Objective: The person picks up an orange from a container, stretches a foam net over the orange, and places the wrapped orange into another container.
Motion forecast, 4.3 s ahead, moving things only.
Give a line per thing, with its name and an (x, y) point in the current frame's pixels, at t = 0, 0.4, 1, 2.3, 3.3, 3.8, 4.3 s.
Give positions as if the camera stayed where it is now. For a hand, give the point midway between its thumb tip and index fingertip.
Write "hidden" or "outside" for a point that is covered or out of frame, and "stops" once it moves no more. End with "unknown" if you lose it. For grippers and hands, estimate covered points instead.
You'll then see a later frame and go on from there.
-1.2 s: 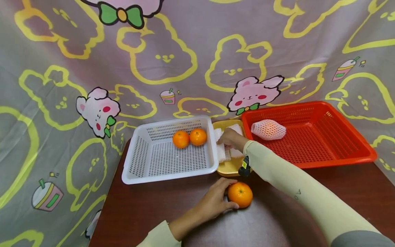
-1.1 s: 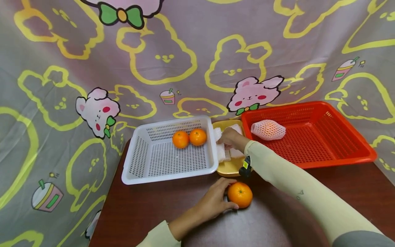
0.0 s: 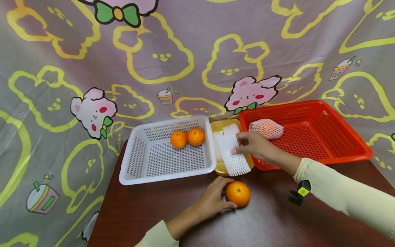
white foam net: (233, 154) (237, 176) (237, 185) (246, 182) (242, 193) (242, 188) (239, 193)
left hand: (236, 194) (234, 190) (233, 185) (237, 171) (234, 190) (226, 183) (223, 184)
right hand: (235, 150) (237, 170) (239, 184) (240, 177) (248, 175) (248, 179) (247, 180)

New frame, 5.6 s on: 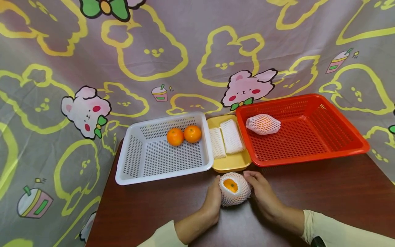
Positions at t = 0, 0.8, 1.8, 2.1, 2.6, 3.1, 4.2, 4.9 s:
orange: (235, 190) (233, 186) (229, 183) (231, 182) (237, 174) (236, 168) (255, 157) (299, 115)
white foam net: (235, 190) (233, 187) (229, 185) (231, 183) (238, 179) (236, 173) (256, 159) (297, 116)
left hand: (223, 176) (223, 169) (221, 169) (219, 168) (223, 171) (229, 168) (244, 166) (267, 164)
right hand: (244, 174) (243, 177) (232, 181) (232, 180) (239, 175) (239, 165) (255, 156) (298, 113)

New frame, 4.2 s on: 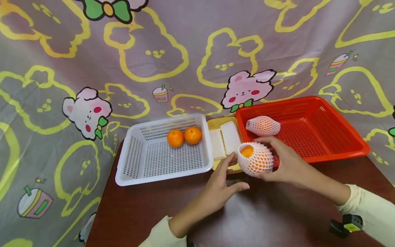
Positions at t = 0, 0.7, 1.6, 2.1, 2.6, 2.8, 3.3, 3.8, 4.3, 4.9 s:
orange: (255, 158) (299, 117) (293, 122) stops
white foam net: (256, 159) (296, 117) (291, 122) (292, 121) (294, 124) stops
left hand: (244, 168) (267, 165) (266, 165) (268, 166) (225, 166) (192, 169) (154, 179) (150, 179) (151, 178) (149, 175)
right hand: (255, 157) (298, 115) (293, 121) (294, 121) (274, 113) (250, 112) (195, 128) (190, 137) (190, 137) (187, 136)

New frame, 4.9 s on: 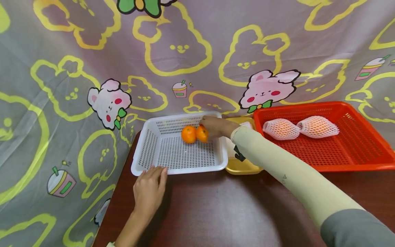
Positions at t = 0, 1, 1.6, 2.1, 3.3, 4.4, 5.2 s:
orange: (204, 133) (227, 155) (244, 171) (252, 186) (252, 199) stops
left hand: (165, 169) (225, 156) (242, 173) (251, 187) (251, 198) stops
right hand: (202, 133) (228, 154) (245, 172) (254, 186) (253, 200) (248, 185) unknown

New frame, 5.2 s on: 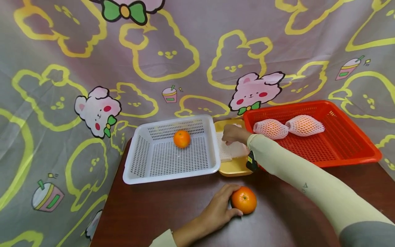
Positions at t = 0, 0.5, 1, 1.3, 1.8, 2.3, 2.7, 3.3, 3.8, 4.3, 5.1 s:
white foam net: (224, 147) (224, 146) (223, 142) (228, 135) (236, 151) (245, 178) (240, 180) (241, 184) (238, 186) (246, 187) (245, 198)
left hand: (243, 201) (243, 200) (243, 201) (244, 203) (234, 179) (237, 179) (236, 174) (242, 175) (238, 181) (236, 182) (230, 192)

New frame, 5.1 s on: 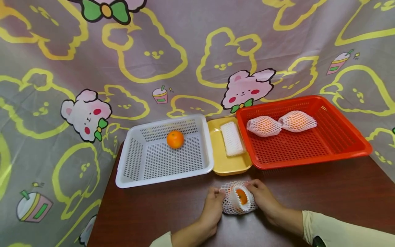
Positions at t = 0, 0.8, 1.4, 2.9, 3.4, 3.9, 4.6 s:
orange: (239, 199) (239, 196) (237, 192) (231, 185) (233, 183) (237, 177) (237, 181)
white foam net: (238, 198) (239, 195) (237, 192) (231, 187) (233, 186) (237, 178) (236, 182)
left hand: (224, 192) (228, 192) (223, 186) (223, 176) (227, 176) (229, 173) (231, 181)
right hand: (245, 186) (247, 176) (244, 175) (237, 170) (235, 180) (241, 172) (240, 180)

